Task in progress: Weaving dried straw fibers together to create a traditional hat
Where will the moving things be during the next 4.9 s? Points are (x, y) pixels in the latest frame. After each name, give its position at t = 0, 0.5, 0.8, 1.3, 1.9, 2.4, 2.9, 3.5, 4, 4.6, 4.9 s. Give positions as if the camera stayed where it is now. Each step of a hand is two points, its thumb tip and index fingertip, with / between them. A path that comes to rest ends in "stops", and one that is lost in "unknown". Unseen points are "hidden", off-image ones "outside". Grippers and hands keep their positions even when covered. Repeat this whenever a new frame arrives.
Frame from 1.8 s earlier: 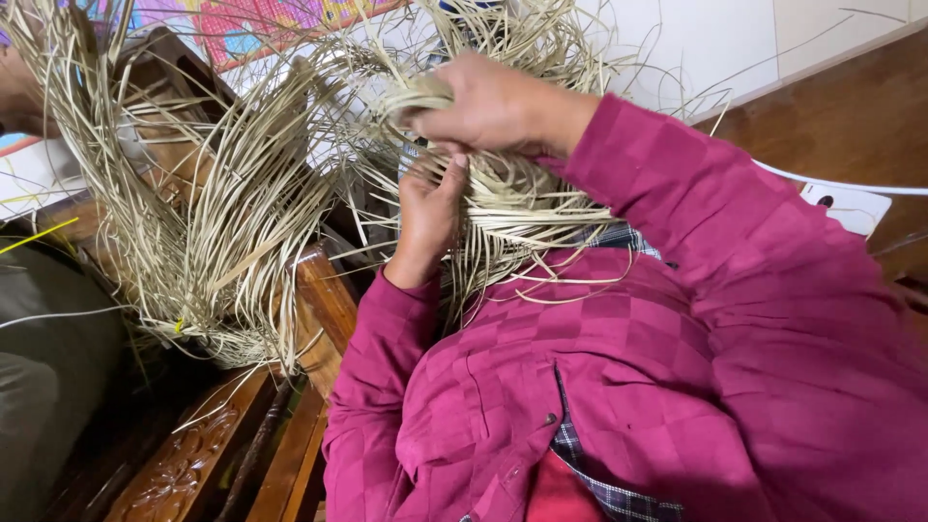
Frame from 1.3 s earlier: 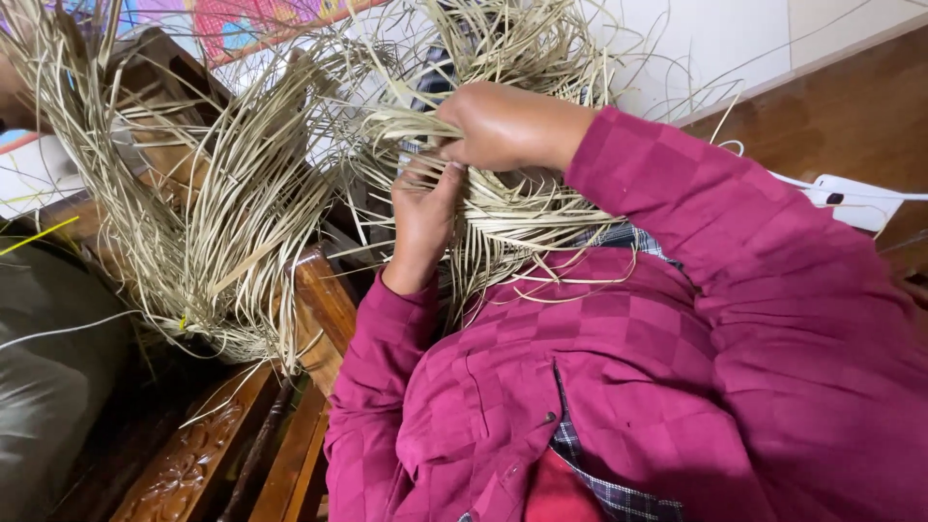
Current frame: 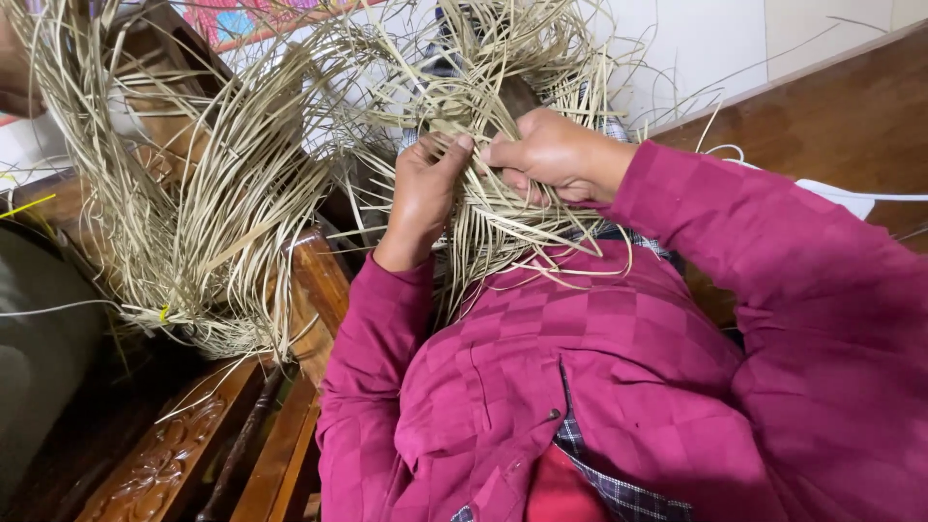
left hand: (468, 136)/(468, 143) (468, 133)/(471, 141) (467, 137)/(467, 144) (468, 139)/(473, 147) (466, 136)/(467, 119) (467, 138)/(467, 125) (468, 133)/(468, 121) (461, 144)/(471, 139) (461, 130)/(463, 129) (470, 123)/(469, 106) (465, 121)/(462, 104)
right hand: (490, 152)/(507, 167) (475, 157)/(489, 167) (483, 155)/(491, 161) (478, 148)/(484, 171) (437, 118)/(460, 135) (456, 125)/(483, 124) (455, 124)/(455, 94) (472, 157)/(485, 163) (498, 146)/(516, 153) (437, 100)/(434, 115) (458, 109)/(491, 116)

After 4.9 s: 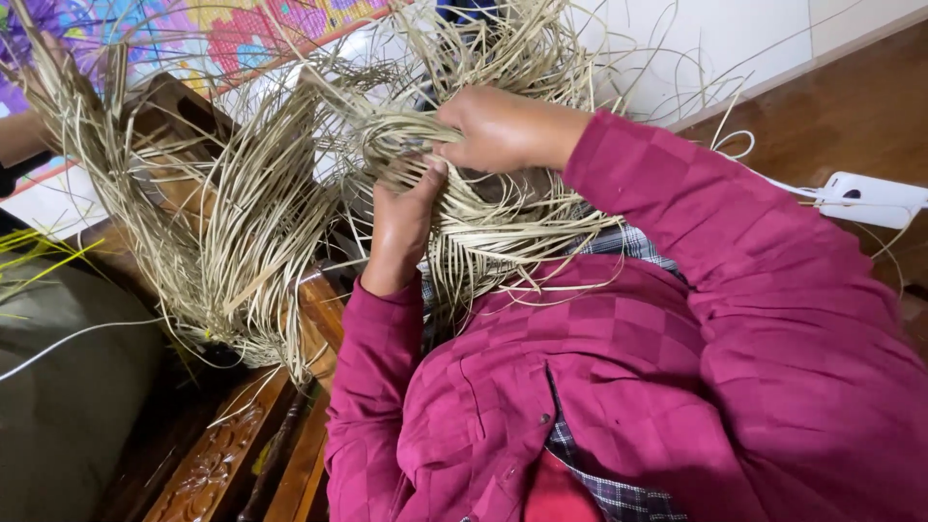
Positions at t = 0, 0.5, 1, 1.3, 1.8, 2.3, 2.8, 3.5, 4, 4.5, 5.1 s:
left hand: (443, 161)/(441, 143) (443, 154)/(443, 139) (450, 162)/(443, 174) (446, 149)/(443, 138) (442, 161)/(441, 157) (444, 156)/(444, 158) (447, 157)/(442, 159) (442, 160)/(438, 147) (439, 138)/(434, 148) (430, 177)/(429, 192) (424, 214)/(424, 227)
right hand: (434, 153)/(464, 159) (415, 143)/(421, 105) (488, 162)/(483, 157) (477, 163)/(461, 136) (436, 160)/(443, 147) (444, 51)/(430, 69) (464, 192)/(471, 184) (433, 161)/(430, 161) (395, 289)/(398, 292) (398, 324)/(417, 327) (408, 326)/(422, 333)

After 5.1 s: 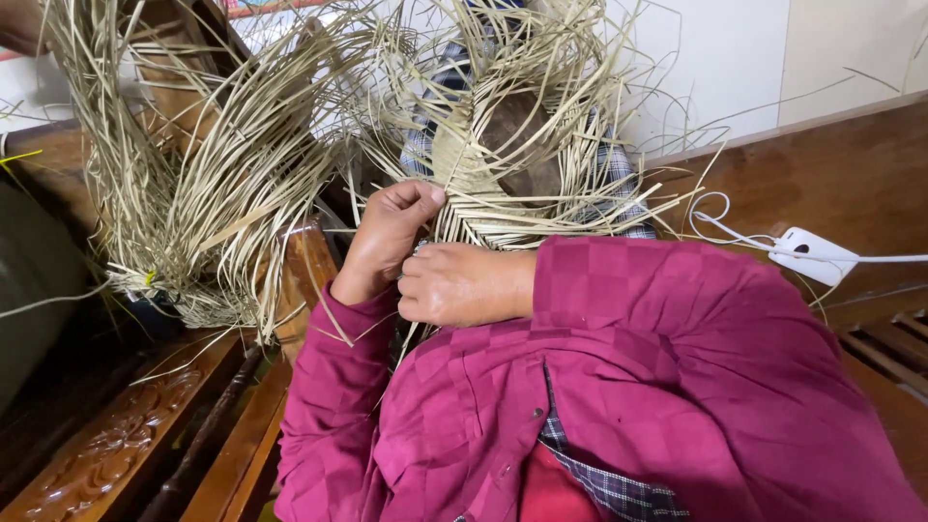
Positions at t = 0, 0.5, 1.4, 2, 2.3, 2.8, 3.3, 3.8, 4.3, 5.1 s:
left hand: (443, 185)/(439, 199) (442, 189)/(441, 198) (440, 188)/(445, 190) (443, 180)/(449, 180) (442, 179)/(446, 182) (442, 177)/(445, 182) (442, 174)/(444, 181) (447, 180)/(453, 176) (446, 173)/(447, 182) (445, 169)/(444, 178)
right hand: (409, 297)/(421, 307) (407, 306)/(398, 308) (506, 185)/(491, 183) (452, 199)/(456, 193) (454, 201)/(454, 204) (469, 202)/(487, 202) (436, 176)/(426, 180) (438, 172)/(454, 186) (439, 180)/(446, 179) (477, 183)/(486, 192)

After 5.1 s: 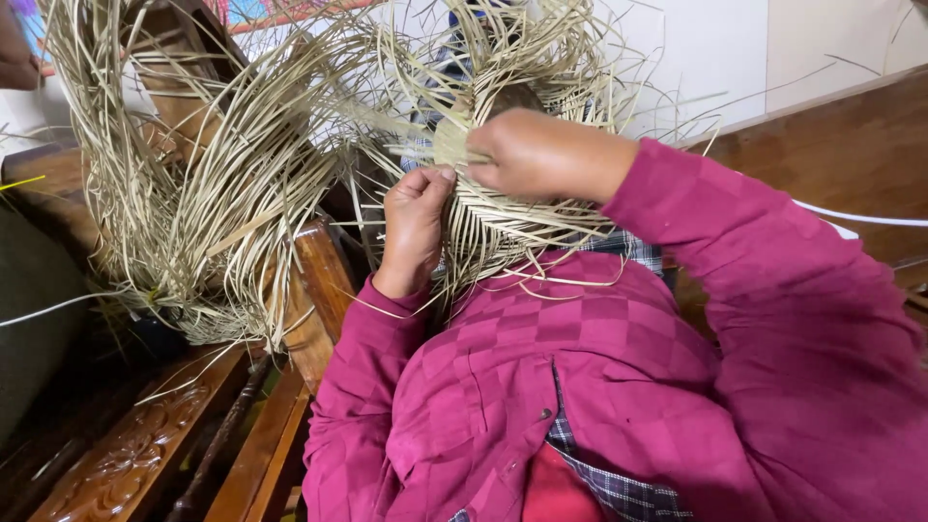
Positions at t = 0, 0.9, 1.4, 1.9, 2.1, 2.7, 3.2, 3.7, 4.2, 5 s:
left hand: (447, 166)/(446, 174) (459, 162)/(458, 175) (454, 167)/(454, 182) (454, 171)/(451, 174) (455, 165)/(454, 174) (459, 162)/(456, 171) (458, 155)/(456, 163) (457, 157)/(462, 162) (462, 153)/(458, 167) (455, 160)/(455, 167)
right hand: (481, 174)/(491, 184) (472, 175)/(486, 196) (457, 158)/(444, 161) (470, 167)/(483, 168) (458, 143)/(455, 154) (473, 187)/(490, 182) (483, 178)/(506, 189) (486, 159)/(516, 163) (494, 171)/(485, 169) (460, 155)/(459, 158)

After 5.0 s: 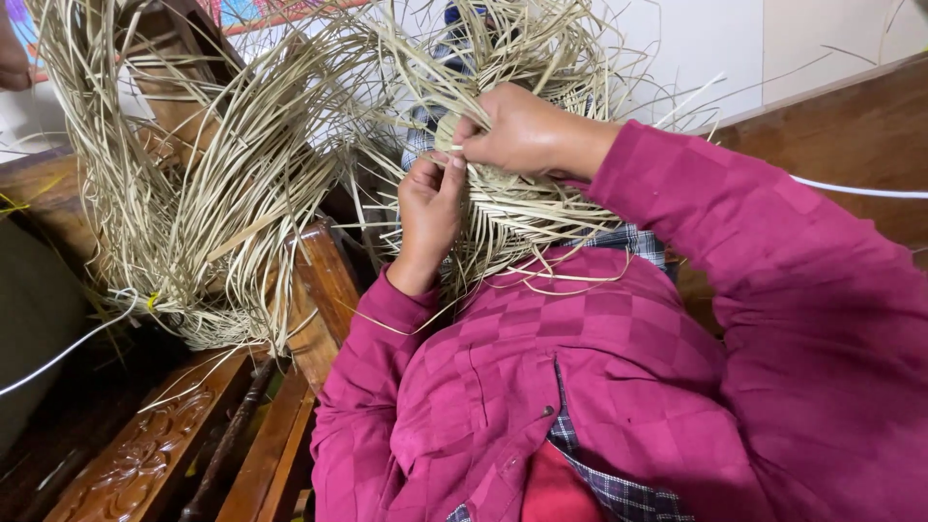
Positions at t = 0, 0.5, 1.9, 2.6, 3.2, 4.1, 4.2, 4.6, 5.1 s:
left hand: (456, 159)/(457, 166) (457, 154)/(462, 148) (466, 140)/(464, 153) (461, 146)/(464, 154) (463, 144)/(468, 153) (466, 143)/(466, 146) (467, 143)/(471, 143) (468, 139)/(477, 127) (463, 141)/(466, 133)
right hand: (462, 154)/(461, 157) (451, 159)/(452, 152) (488, 165)/(516, 188) (452, 133)/(457, 143) (459, 134)/(456, 138) (495, 161)/(506, 174) (488, 172)/(514, 173) (476, 136)/(495, 157) (465, 131)/(460, 144)

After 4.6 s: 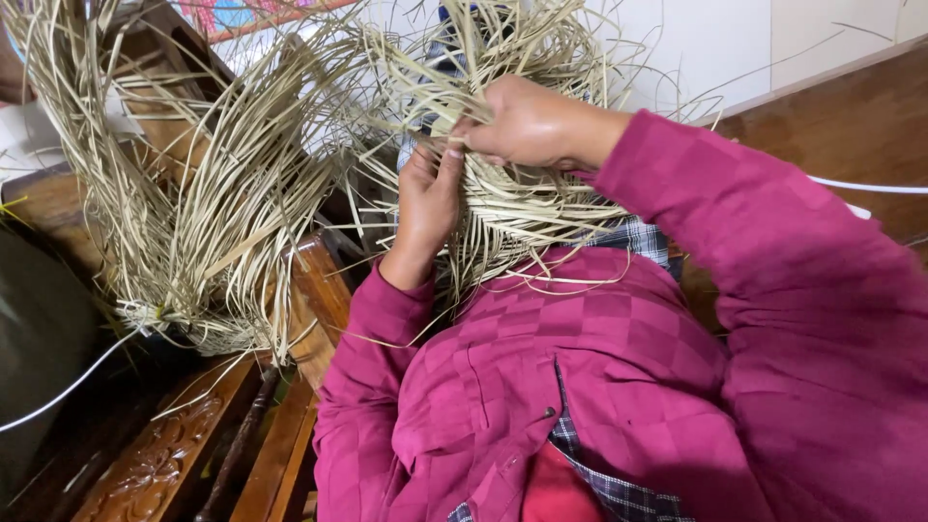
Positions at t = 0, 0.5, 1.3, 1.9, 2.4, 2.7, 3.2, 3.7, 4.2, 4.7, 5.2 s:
right hand: (467, 143)/(486, 165) (455, 139)/(451, 151) (473, 124)/(476, 123) (490, 161)/(493, 159) (482, 145)/(497, 157) (489, 153)/(495, 158) (449, 120)/(457, 137) (454, 137)/(461, 144) (485, 157)/(482, 160) (496, 155)/(496, 161) (479, 128)/(496, 156)

